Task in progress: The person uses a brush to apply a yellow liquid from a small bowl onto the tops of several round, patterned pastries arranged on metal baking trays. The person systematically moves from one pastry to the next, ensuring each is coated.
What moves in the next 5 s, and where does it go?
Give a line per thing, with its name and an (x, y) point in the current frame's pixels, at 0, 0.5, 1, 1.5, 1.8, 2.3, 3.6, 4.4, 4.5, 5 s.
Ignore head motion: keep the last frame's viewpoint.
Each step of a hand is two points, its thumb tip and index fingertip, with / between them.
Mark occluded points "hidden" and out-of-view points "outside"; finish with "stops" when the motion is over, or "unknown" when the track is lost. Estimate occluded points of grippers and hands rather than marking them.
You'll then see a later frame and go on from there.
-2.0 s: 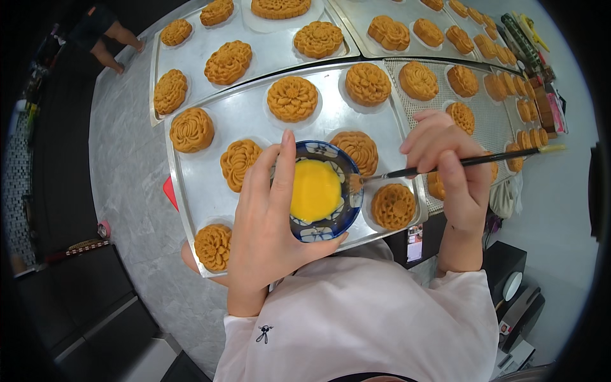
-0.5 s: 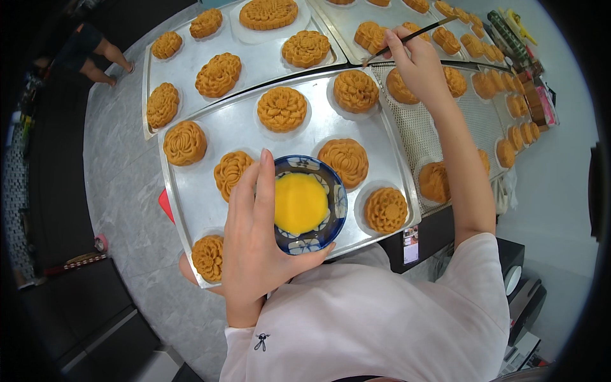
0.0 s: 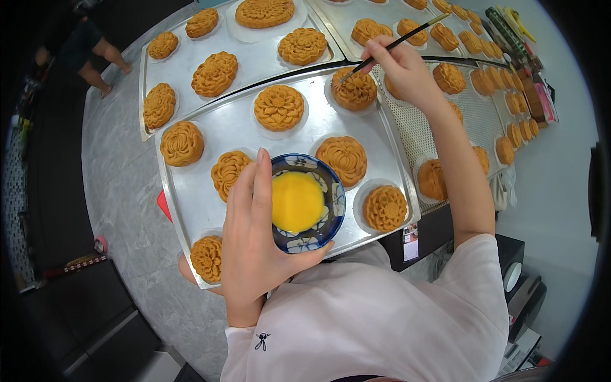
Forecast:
thin black-handled brush: (393, 45) (420, 55) (426, 187) (425, 181) (433, 86) (422, 87) (441, 110) (427, 157) (432, 147) (417, 64)
left hand: (322, 240)/(262, 151) (314, 243)/(256, 151) (319, 238)/(264, 147) (317, 239)/(261, 149) (315, 239)/(254, 150) (312, 240)/(249, 151) (317, 236)/(260, 147) (320, 233)/(264, 145) (317, 234)/(260, 144) (315, 236)/(256, 148)
right hand: (375, 37)/(368, 47) (390, 55)/(392, 60) (374, 180)/(375, 179) (385, 171)/(385, 178) (420, 75)/(408, 88) (399, 83)/(396, 91) (410, 100)/(404, 108) (407, 151)/(393, 167) (420, 135)/(403, 153) (401, 56)/(392, 68)

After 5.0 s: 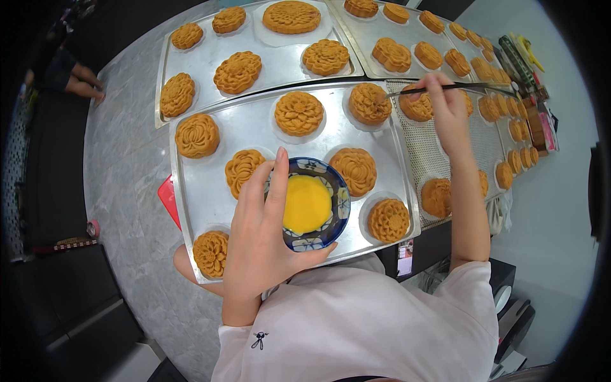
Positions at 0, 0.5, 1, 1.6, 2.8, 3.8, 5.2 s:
thin black-handled brush: (436, 88) (418, 78) (428, 57) (417, 53) (434, 103) (438, 159) (436, 161)
left hand: (324, 243)/(281, 149) (324, 242)/(277, 150) (320, 245)/(273, 151) (318, 243)/(272, 150) (314, 239)/(265, 151) (324, 237)/(268, 156) (326, 240)/(270, 160)
right hand: (423, 79)/(411, 89) (402, 72)/(393, 85) (404, 54)/(396, 64) (403, 48)/(398, 62) (420, 96)/(417, 104) (441, 148)/(427, 158) (440, 148)/(423, 156)

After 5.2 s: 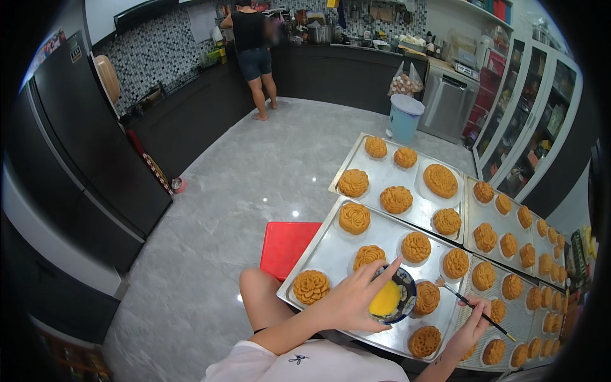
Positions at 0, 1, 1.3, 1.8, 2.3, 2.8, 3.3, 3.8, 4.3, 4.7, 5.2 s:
thin black-handled brush: (476, 310) (476, 307) (476, 311) (480, 308) (473, 308) (468, 306) (459, 311) (456, 313) (481, 304) (496, 260) (492, 261)
right hand: (483, 302)/(470, 305) (484, 300)/(472, 303) (485, 304)/(472, 307) (486, 300)/(473, 303) (481, 302)/(468, 306) (478, 299)/(464, 303) (441, 302)/(436, 305) (430, 296)/(430, 300) (480, 291)/(466, 299) (496, 251)/(486, 257) (494, 253)/(484, 260)

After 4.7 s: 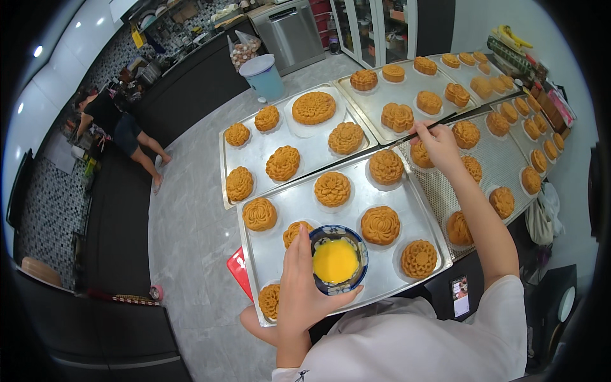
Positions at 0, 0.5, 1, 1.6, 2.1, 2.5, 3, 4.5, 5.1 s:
small blue floral bowl: (333, 260) (333, 260) (331, 262) (330, 263) (326, 265) (325, 266) (324, 267) (320, 265) (318, 266)
thin black-handled brush: (424, 129) (422, 133) (432, 124) (429, 147) (425, 156) (416, 164) (416, 142) (394, 125) (400, 124)
left hand: (355, 285)/(298, 225) (356, 287)/(301, 226) (356, 287)/(299, 228) (354, 289)/(297, 230) (350, 291)/(291, 232) (349, 292)/(289, 233) (348, 292)/(288, 234) (346, 287)/(280, 233) (341, 292)/(277, 232)
right hand: (415, 123)/(412, 135) (415, 125)/(413, 139) (420, 119)/(419, 132) (417, 146)/(418, 152) (408, 159)/(412, 160) (400, 169)/(401, 166) (398, 151)/(401, 149) (379, 137)/(386, 138) (385, 136)/(389, 137)

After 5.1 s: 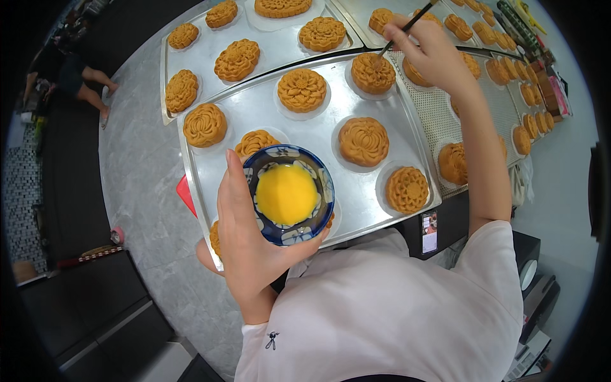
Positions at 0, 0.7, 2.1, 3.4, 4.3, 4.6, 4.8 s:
thin black-handled brush: (406, 28) (427, 44) (445, 40) (382, 20) (382, 18) (396, 19) (393, 23)
right hand: (385, 36)/(387, 40) (402, 49)/(401, 55) (420, 40)/(419, 49) (366, 19)/(379, 33) (368, 0)/(379, 15) (388, 1)/(395, 14) (388, 10)/(391, 25)

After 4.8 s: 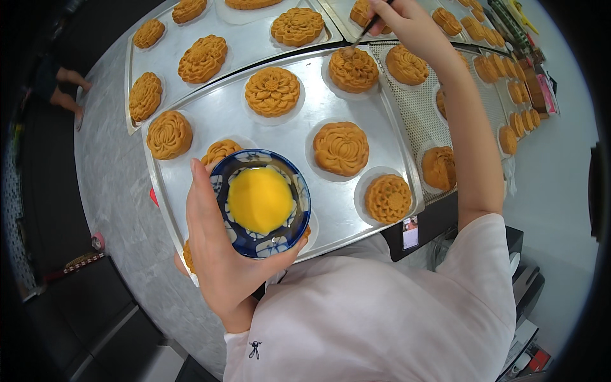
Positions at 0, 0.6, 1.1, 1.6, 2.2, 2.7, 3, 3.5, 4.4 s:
thin black-handled brush: (378, 15) (397, 24) (410, 17) (418, 39) (433, 65) (420, 32) (397, 23) (372, 10) (362, 7)
left hand: (299, 234)/(195, 158) (294, 237)/(191, 157) (298, 238)/(187, 154) (299, 238)/(190, 155) (295, 237)/(185, 158) (294, 239)/(190, 159) (297, 236)/(193, 158) (301, 236)/(194, 161) (294, 240)/(182, 162)
right hand: (374, 1)/(376, 18) (388, 10)/(388, 27) (388, 16)/(386, 26) (401, 34)/(396, 45) (401, 62)/(396, 72) (381, 34)/(379, 45) (357, 37)/(362, 41) (346, 15)/(351, 19) (344, 5)/(348, 18)

